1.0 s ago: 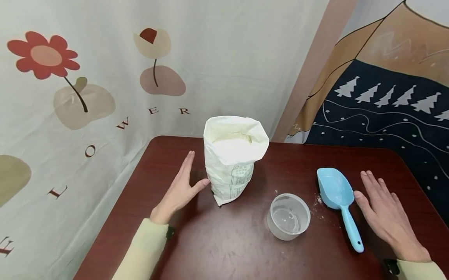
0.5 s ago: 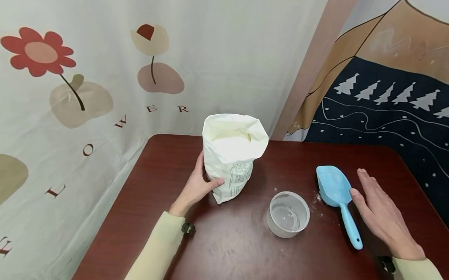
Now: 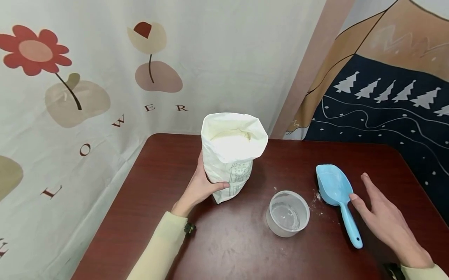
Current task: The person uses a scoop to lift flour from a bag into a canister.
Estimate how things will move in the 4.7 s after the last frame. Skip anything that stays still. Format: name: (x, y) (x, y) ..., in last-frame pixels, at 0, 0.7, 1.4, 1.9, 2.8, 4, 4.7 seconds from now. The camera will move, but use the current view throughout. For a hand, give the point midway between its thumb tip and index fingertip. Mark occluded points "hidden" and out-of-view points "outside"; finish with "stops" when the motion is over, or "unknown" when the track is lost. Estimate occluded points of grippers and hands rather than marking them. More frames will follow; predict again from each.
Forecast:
light blue plastic scoop: (337, 192) (337, 192) (338, 193) (337, 191) (348, 154) (265, 128) (258, 139)
right hand: (353, 184) (351, 202) (341, 213) (348, 209) (363, 171) (280, 127) (272, 129)

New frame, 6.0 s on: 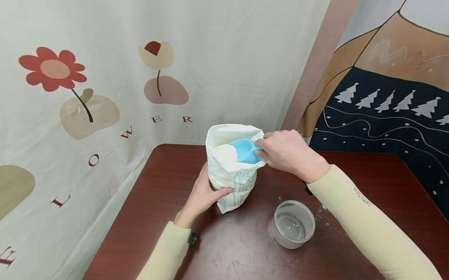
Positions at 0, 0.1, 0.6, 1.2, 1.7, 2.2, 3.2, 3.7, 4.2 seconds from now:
light blue plastic scoop: (246, 151) (246, 151) (249, 149) (252, 148) (251, 147) (253, 144) (252, 141) (264, 138) (284, 146)
right hand: (253, 152) (254, 152) (258, 151) (262, 149) (264, 150) (267, 149) (267, 146) (280, 145) (302, 154)

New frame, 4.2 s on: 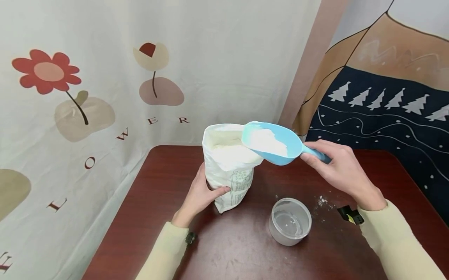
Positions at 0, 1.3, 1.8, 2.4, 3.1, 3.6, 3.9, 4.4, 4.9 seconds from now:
light blue plastic scoop: (279, 145) (320, 196) (328, 207) (326, 212) (324, 210) (319, 210) (318, 210) (314, 209) (309, 208)
right hand: (296, 152) (338, 200) (347, 210) (343, 214) (335, 210) (331, 208) (328, 207) (326, 201) (320, 200)

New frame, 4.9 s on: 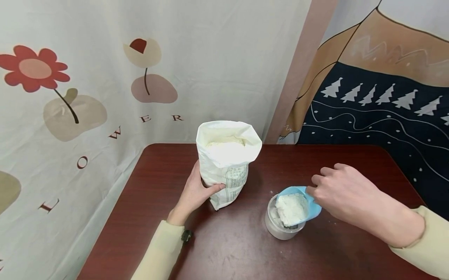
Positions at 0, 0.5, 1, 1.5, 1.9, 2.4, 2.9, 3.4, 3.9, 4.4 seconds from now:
light blue plastic scoop: (303, 204) (301, 204) (300, 201) (296, 192) (300, 191) (305, 193) (312, 186) (307, 166) (274, 142) (247, 142)
clear round plastic canister: (286, 217) (286, 217) (286, 214) (283, 204) stops
right hand: (314, 196) (313, 197) (313, 193) (309, 185) (313, 186) (319, 193) (330, 187) (327, 170) (291, 148) (262, 140)

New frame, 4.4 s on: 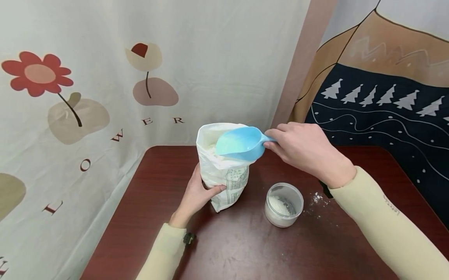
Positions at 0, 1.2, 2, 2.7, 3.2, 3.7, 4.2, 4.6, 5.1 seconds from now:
light blue plastic scoop: (247, 143) (248, 145) (238, 148) (235, 149) (237, 148) (238, 147) stops
right hand: (261, 141) (265, 138) (247, 146) (239, 151) (245, 150) (248, 149) (250, 149) (253, 150) (254, 152)

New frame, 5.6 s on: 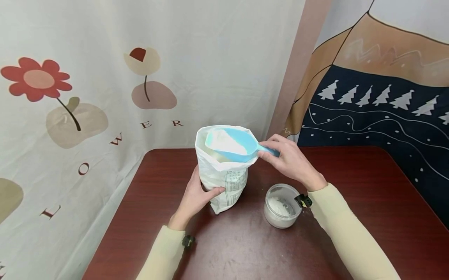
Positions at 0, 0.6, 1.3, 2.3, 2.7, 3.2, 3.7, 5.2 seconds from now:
light blue plastic scoop: (239, 145) (239, 143) (244, 138) (260, 144) (267, 149) (278, 158) (291, 166) (316, 195)
right hand: (252, 151) (253, 149) (260, 147) (275, 152) (283, 157) (293, 166) (308, 175) (332, 199)

